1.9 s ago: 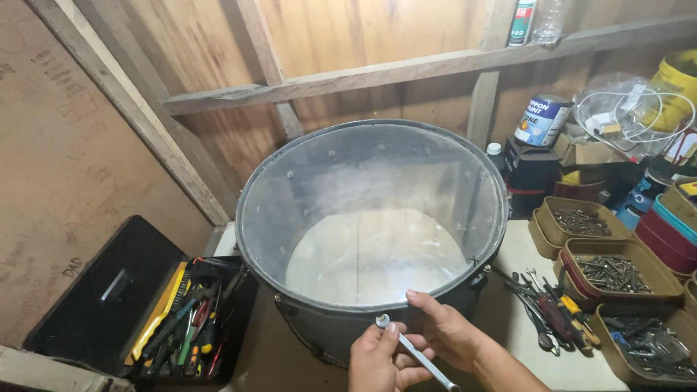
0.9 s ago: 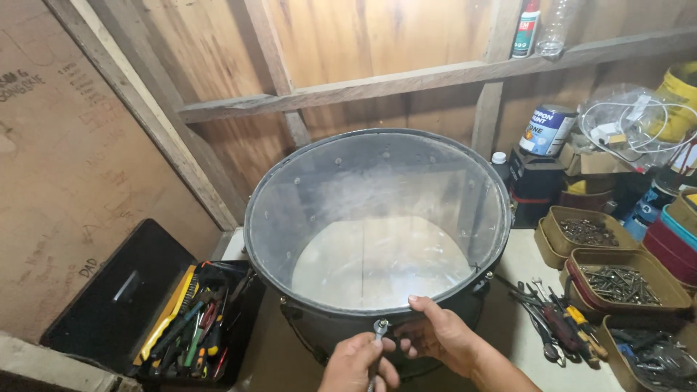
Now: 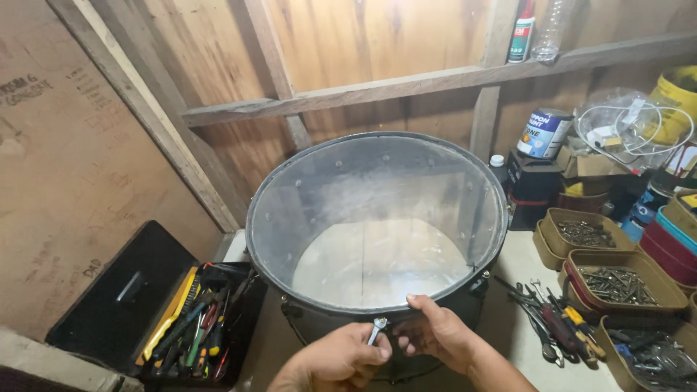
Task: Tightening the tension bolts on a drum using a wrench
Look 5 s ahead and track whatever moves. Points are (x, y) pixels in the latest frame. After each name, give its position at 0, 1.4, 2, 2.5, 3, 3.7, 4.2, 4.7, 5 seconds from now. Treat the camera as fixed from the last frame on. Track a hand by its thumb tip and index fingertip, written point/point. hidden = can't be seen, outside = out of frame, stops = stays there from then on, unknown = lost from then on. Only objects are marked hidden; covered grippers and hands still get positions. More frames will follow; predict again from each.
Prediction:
silver wrench: (369, 343) (410, 355) (368, 342) (375, 354) (398, 353) (369, 349) (405, 355) (368, 342) (365, 338)
left hand: (393, 353)/(383, 351) (389, 323)/(421, 328) (388, 365)/(380, 358) (379, 340)/(397, 353) (407, 339)/(417, 344) (374, 342)/(390, 355) (401, 337)/(423, 344) (381, 361)/(376, 358) (379, 343)/(373, 355)
right hand: (409, 297)/(393, 332) (410, 295)/(407, 340) (410, 296)/(396, 333) stops

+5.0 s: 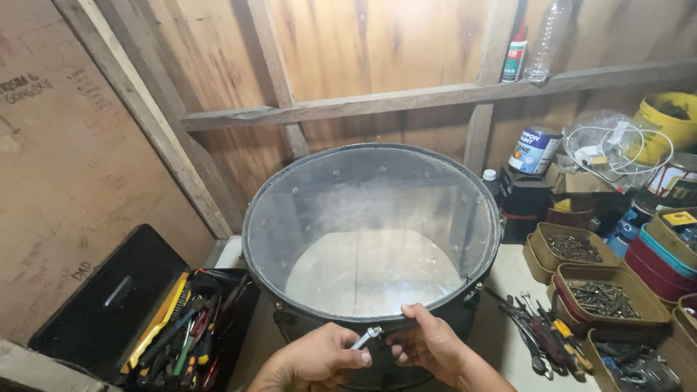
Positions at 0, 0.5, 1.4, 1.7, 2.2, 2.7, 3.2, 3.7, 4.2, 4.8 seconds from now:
silver wrench: (358, 344) (379, 357) (357, 345) (371, 355) (382, 356) (353, 341) (368, 359) (373, 357) (350, 340) (353, 347)
left hand: (372, 350)/(366, 362) (380, 348)/(397, 357) (367, 361)/(357, 364) (369, 352)/(382, 365) (386, 343)/(401, 351) (358, 339)/(366, 352) (370, 353)/(380, 361) (376, 344)/(392, 350) (351, 339)/(361, 350) (354, 347)/(359, 356)

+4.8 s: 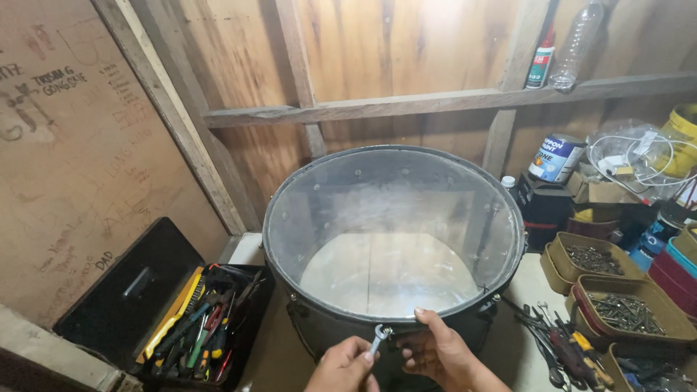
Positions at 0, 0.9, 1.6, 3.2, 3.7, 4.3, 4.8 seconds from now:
silver wrench: (371, 352) (385, 355) (367, 346) (384, 365) (361, 360) (375, 364) (381, 367)
metal tension bolt: (388, 331) (387, 333) (387, 335) (378, 338) (366, 346) stops
left hand: (372, 352)/(378, 361) (388, 353)/(400, 352) (367, 348)/(374, 359) (388, 351)/(401, 358) (396, 361)/(401, 356) (381, 371)/(361, 346) (387, 376)/(370, 342)
right hand: (418, 309)/(397, 345) (418, 309)/(395, 343) (417, 309)/(398, 342) (428, 350)/(400, 368) (535, 383)/(529, 391) (423, 378)/(409, 372) (401, 358)/(396, 382)

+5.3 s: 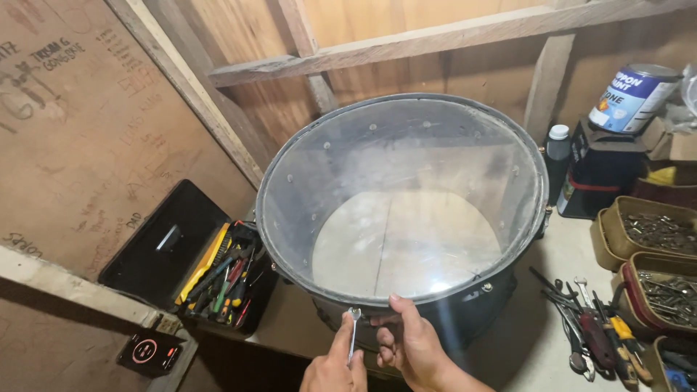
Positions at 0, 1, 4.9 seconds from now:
silver wrench: (352, 343) hidden (289, 305)
black drum with clear head: (401, 213) (401, 213) (379, 210)
metal tension bolt: (355, 314) (365, 309) (360, 296)
left hand: (360, 356)/(347, 313) (315, 330)/(348, 304) (310, 308)/(312, 300)
right hand: (394, 296)/(375, 324) (396, 292)/(371, 318) (481, 213)/(518, 198)

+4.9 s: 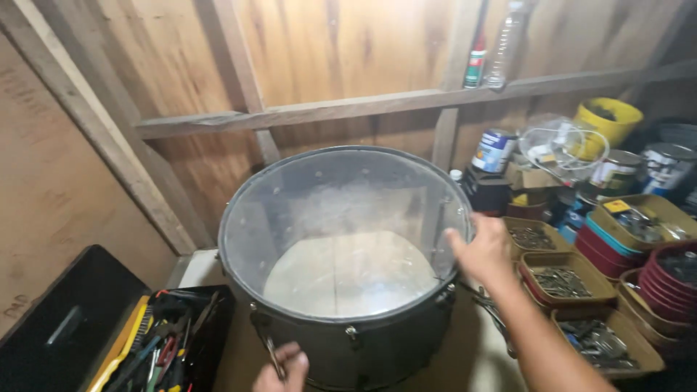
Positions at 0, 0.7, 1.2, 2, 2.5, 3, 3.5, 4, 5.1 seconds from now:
silver wrench: (276, 360) (242, 313) (239, 273) (357, 377) (400, 375) (382, 374) (350, 359) (380, 374) (375, 374)
black drum with clear head: (347, 246) (360, 255) (374, 245) (379, 245) stops
metal tension bolt: (351, 331) (295, 337) (266, 297) stops
metal tension bolt: (451, 287) (422, 331) (368, 332) (363, 335) stops
left hand: (302, 357)/(299, 348) (275, 310)/(256, 323) (261, 267)/(253, 264) (358, 363)/(367, 370) (381, 349)/(389, 350) (378, 349)/(388, 356) (354, 358)/(358, 375) (376, 351)/(380, 357) (372, 356)/(383, 361)
right hand: (449, 231)/(470, 217) (454, 286)/(464, 312) (427, 306)/(414, 336) (386, 317)/(381, 347) (395, 314)/(387, 353) (396, 317)/(386, 364) (395, 317)/(365, 346) (392, 319)/(375, 355) (394, 318)/(374, 356)

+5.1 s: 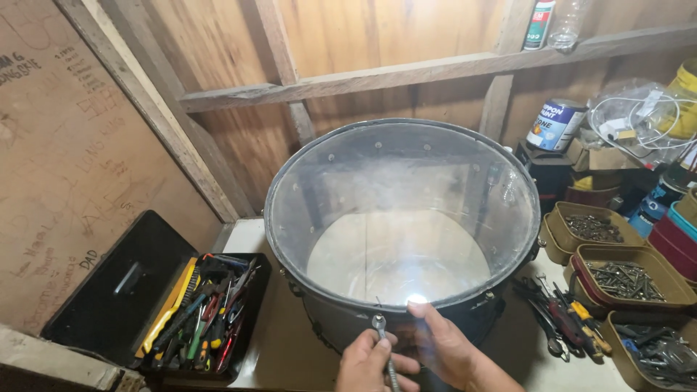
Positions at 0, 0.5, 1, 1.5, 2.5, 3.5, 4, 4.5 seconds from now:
silver wrench: (388, 356) (368, 334) (376, 353) (373, 345) (385, 354) (387, 355) (362, 341) (387, 352)
left hand: (387, 338)/(398, 344) (376, 337)/(379, 350) (379, 340)/(388, 343) (380, 334)/(389, 338) (384, 333)/(397, 336) (384, 329)/(396, 338) (367, 334)/(381, 346) (386, 329)/(398, 336)
right hand: (411, 304)/(388, 338) (411, 306)/(378, 334) (410, 305)/(379, 336) (411, 307)/(380, 333) (408, 306)/(379, 337) stops

